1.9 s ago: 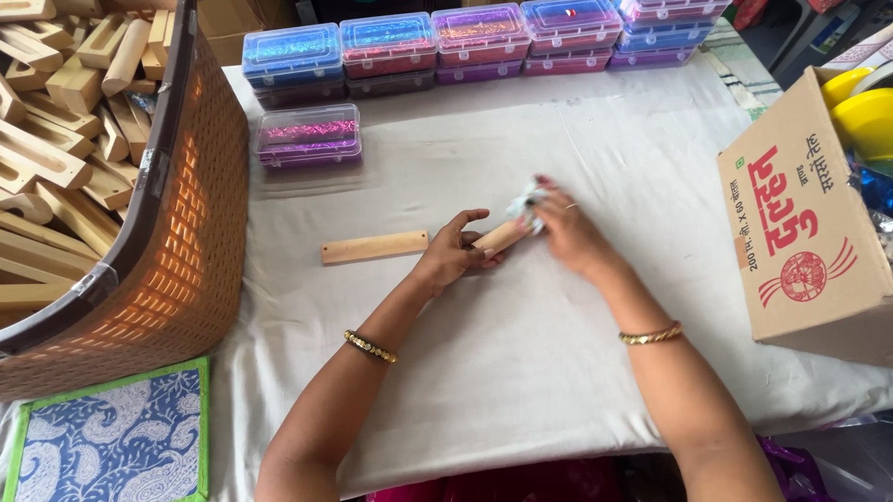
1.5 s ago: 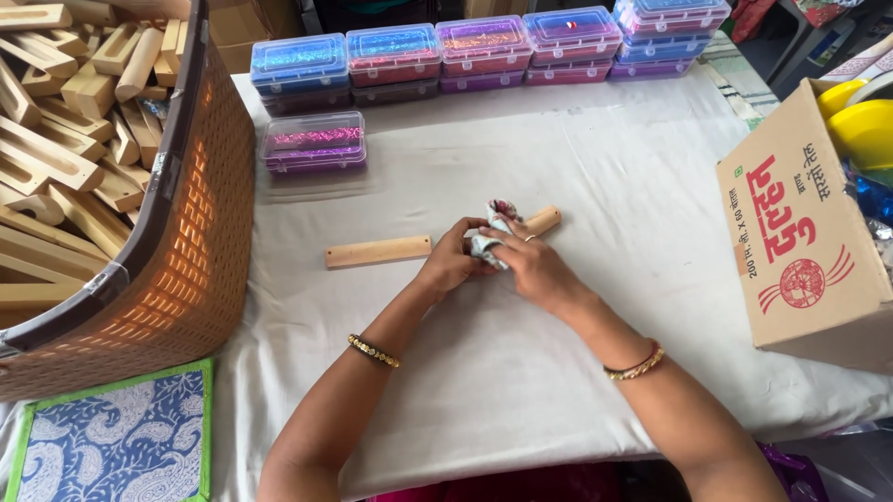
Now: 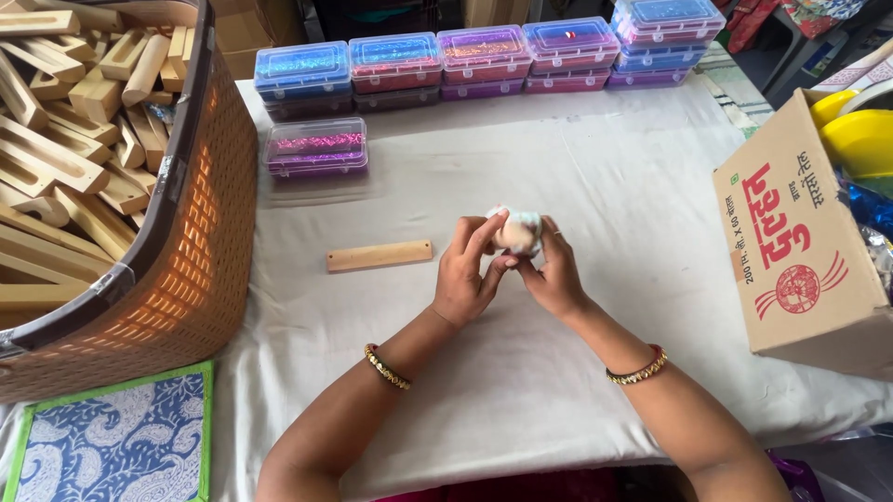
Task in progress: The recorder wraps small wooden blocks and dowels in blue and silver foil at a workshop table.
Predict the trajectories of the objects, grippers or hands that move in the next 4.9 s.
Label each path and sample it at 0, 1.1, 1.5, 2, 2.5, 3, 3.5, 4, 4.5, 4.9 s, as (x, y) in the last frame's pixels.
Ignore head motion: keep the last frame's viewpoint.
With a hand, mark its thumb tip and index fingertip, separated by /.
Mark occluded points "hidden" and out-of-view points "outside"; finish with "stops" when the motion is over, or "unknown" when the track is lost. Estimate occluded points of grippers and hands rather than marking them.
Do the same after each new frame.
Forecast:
grooved wooden case half: (515, 237) (504, 235) (507, 235) (501, 235) (516, 239) (513, 240) (511, 240) (506, 235) (493, 243) (515, 232)
floral cloth rag: (519, 227) (517, 235) (528, 233) (519, 230) (494, 241) (498, 229) (547, 210) (538, 207) (512, 219) (557, 208)
left hand: (513, 254)/(502, 209) (485, 233)/(488, 199) (487, 235)/(490, 199) (477, 223)/(480, 196) (474, 251)/(490, 209) (478, 254)/(486, 219) (487, 256)/(488, 216) (487, 254)/(486, 208) (477, 260)/(481, 201) (479, 255)/(504, 230)
right hand: (511, 251)/(514, 223) (524, 250)/(520, 232) (544, 247)/(531, 226) (527, 249)/(520, 228) (500, 264)/(493, 250) (516, 245)/(504, 229) (551, 228)/(543, 210) (541, 230)/(530, 208) (526, 238)/(507, 224) (553, 227)/(553, 209)

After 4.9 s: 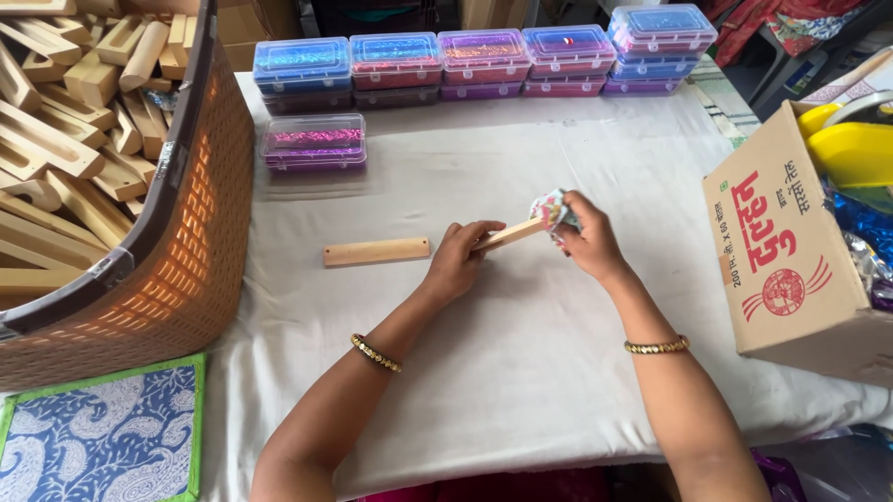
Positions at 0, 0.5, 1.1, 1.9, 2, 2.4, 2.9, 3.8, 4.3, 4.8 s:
grooved wooden case half: (513, 233) (476, 221) (485, 231) (524, 228) (518, 226) (512, 213) (500, 196) (496, 194) (539, 233) (515, 226)
floral cloth rag: (554, 211) (507, 242) (505, 234) (554, 201) (546, 201) (530, 208) (539, 200) (501, 239) (570, 202) (504, 223)
left hand: (478, 254)/(503, 230) (490, 248)/(463, 188) (492, 236)/(491, 219) (506, 264)/(515, 227) (504, 263)/(512, 221) (494, 242)/(503, 208) (474, 211)/(492, 202) (472, 228)/(471, 202) (527, 257)/(528, 253) (485, 235)/(490, 220)
right hand: (550, 228)/(550, 212) (502, 250)/(499, 224) (507, 252)/(502, 220) (542, 211)/(545, 188) (535, 216)/(539, 200) (538, 225)/(536, 215) (538, 223)/(535, 212) (492, 257)/(487, 233) (573, 205)/(580, 181) (513, 248)/(498, 229)

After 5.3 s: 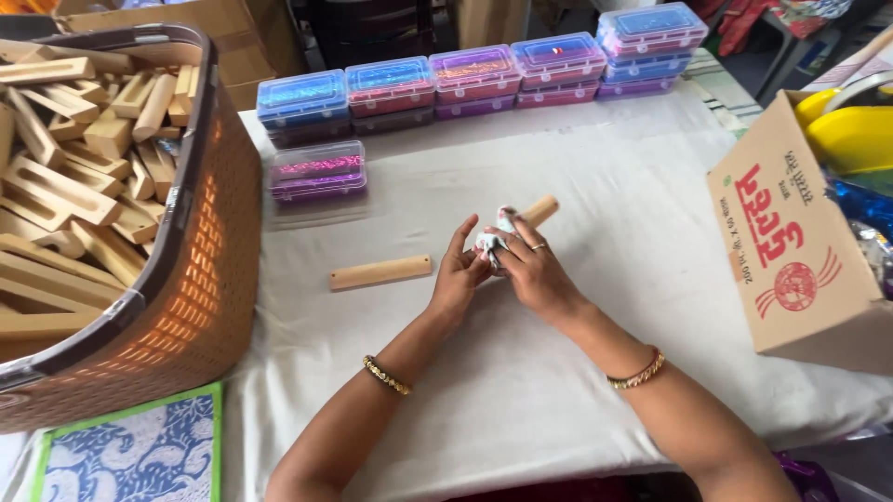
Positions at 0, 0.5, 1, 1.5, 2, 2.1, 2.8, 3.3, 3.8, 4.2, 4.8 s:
grooved wooden case half: (522, 223) (502, 241) (499, 241) (509, 235) (501, 249) (514, 244) (548, 234) (527, 240) (505, 247) (511, 238) (520, 223)
floral cloth rag: (494, 238) (528, 218) (533, 223) (570, 210) (523, 242) (498, 255) (528, 233) (501, 245) (537, 216) (499, 240) (546, 211)
left hand: (486, 253)/(474, 219) (484, 253)/(478, 219) (466, 238)/(484, 230) (476, 238)/(481, 235) (468, 245)/(483, 242) (471, 246)/(489, 242) (490, 263)/(497, 252) (489, 258)/(493, 247) (484, 263)/(476, 219) (477, 267)/(469, 210) (493, 259)/(504, 230)
right hand: (505, 258)/(490, 241) (536, 236)/(526, 222) (556, 234)/(539, 216) (562, 220)/(568, 200) (536, 255)/(521, 243) (515, 268)/(498, 256) (546, 242)/(529, 231) (521, 255)/(504, 239) (540, 236)/(534, 212) (509, 252)/(494, 240) (549, 212)/(550, 184)

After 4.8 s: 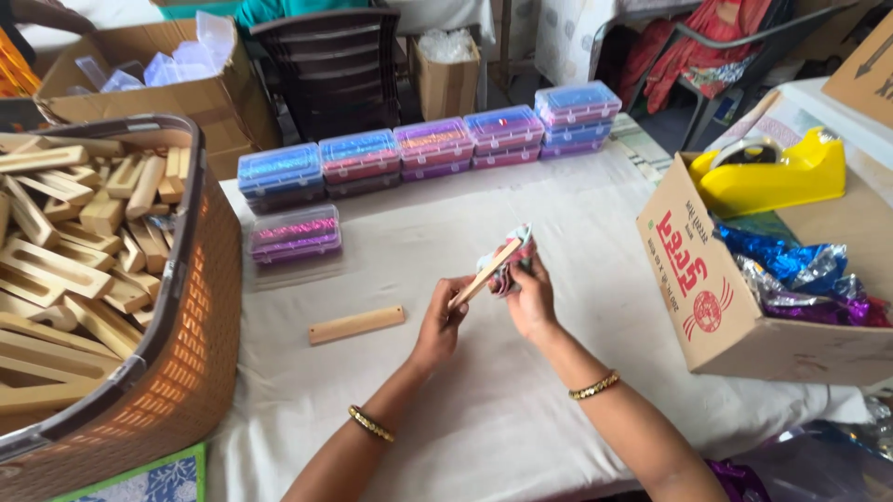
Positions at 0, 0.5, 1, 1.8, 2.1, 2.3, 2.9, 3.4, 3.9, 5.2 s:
grooved wooden case half: (486, 272) (461, 267) (446, 274) (450, 267) (458, 268) (465, 268) (467, 249) (467, 256) (464, 258) (478, 271)
floral cloth rag: (508, 261) (475, 268) (463, 271) (517, 243) (452, 270) (498, 257) (518, 238) (469, 272) (457, 293) (510, 255)
left hand: (465, 306)/(473, 280) (343, 384)/(350, 345) unknown
right hand: (510, 261)/(509, 237) (473, 271)/(477, 250) (465, 281)/(466, 259) (514, 261)/(515, 243) (468, 278)/(465, 259) (491, 266)/(492, 249) (511, 243)/(520, 221) (479, 277)/(471, 272) (470, 301)/(459, 292) (507, 255)/(505, 233)

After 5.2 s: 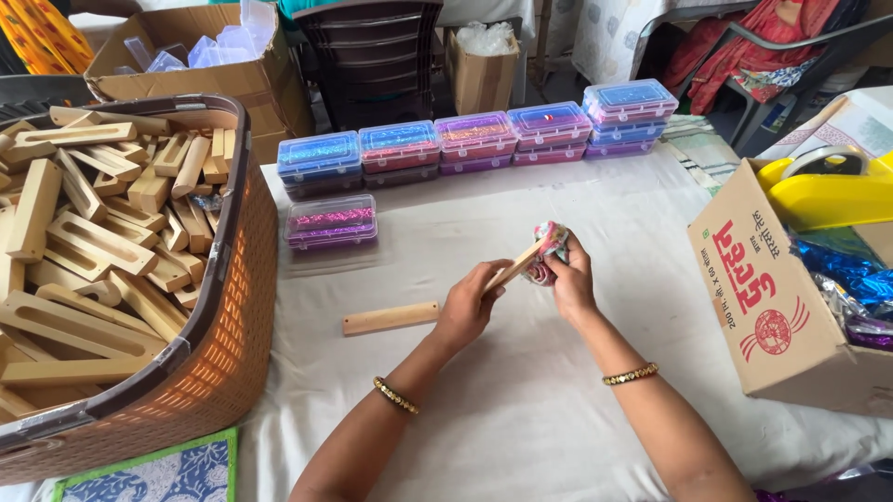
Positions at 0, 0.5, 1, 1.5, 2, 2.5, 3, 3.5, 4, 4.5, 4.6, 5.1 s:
grooved wooden case half: (515, 266) (521, 258) (515, 247) (478, 264) (489, 270) (498, 272) (494, 275) (507, 271) (503, 271) (504, 273) (500, 280) (505, 260)
floral cloth rag: (547, 251) (539, 254) (514, 264) (529, 261) (524, 265) (538, 259) (517, 269) (485, 283) (571, 238) (580, 244) stops
left hand: (502, 286)/(505, 265) (509, 284)/(510, 260) (498, 274)/(494, 250) (461, 252)/(459, 254) (465, 263)/(477, 259) (475, 271)/(486, 265) (474, 273)/(486, 266) (475, 275)/(488, 267) (475, 277)/(486, 266) (479, 281)/(486, 260) (481, 283)/(484, 253) (423, 305)/(420, 297)
right hand: (544, 251)/(543, 229) (536, 252)/(535, 233) (508, 268)/(506, 254) (528, 267)/(526, 250) (528, 277)/(518, 269) (540, 268)/(535, 257) (524, 277)/(514, 269) (507, 292)/(493, 280) (559, 256)/(560, 242) (563, 262)/(563, 210) (516, 277)/(512, 233) (516, 273)/(509, 253)

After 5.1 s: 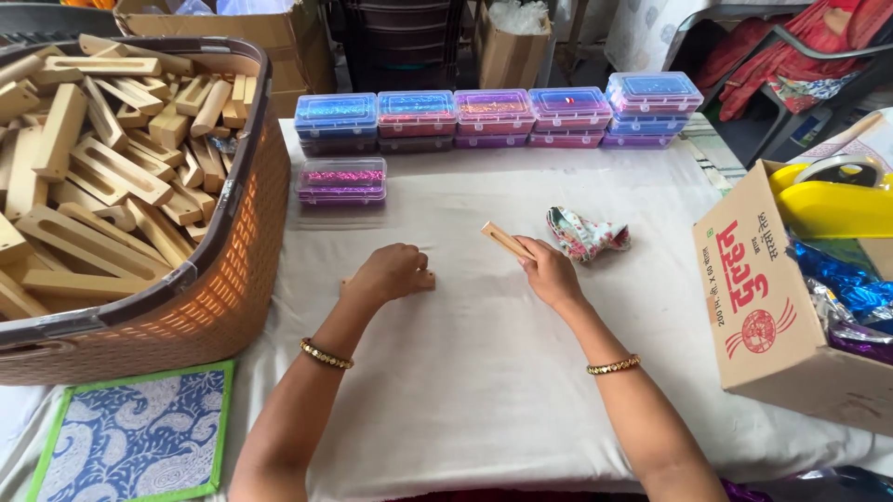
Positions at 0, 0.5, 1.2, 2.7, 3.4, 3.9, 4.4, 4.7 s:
grooved wooden case half: (511, 244) (484, 246) (480, 265) (490, 255) (491, 254) (491, 254) (491, 257) (507, 259)
wooden case half with two holes: (389, 283) (475, 252) (474, 270) (489, 261) (490, 261) (490, 260) (491, 263) (506, 267)
left hand: (425, 279)/(424, 271) (478, 251)/(467, 230) (460, 267)/(461, 249) (455, 264)/(454, 246) (455, 265)/(455, 244) (455, 268)/(456, 239) (464, 264)/(454, 225) (491, 256)/(496, 240)
right hand: (520, 258)/(515, 238) (496, 267)/(488, 230) (493, 281)/(487, 247) (525, 265)/(519, 246) (525, 265)/(520, 243) (525, 268)/(521, 240) (536, 262)/(524, 237) (499, 283)/(474, 275)

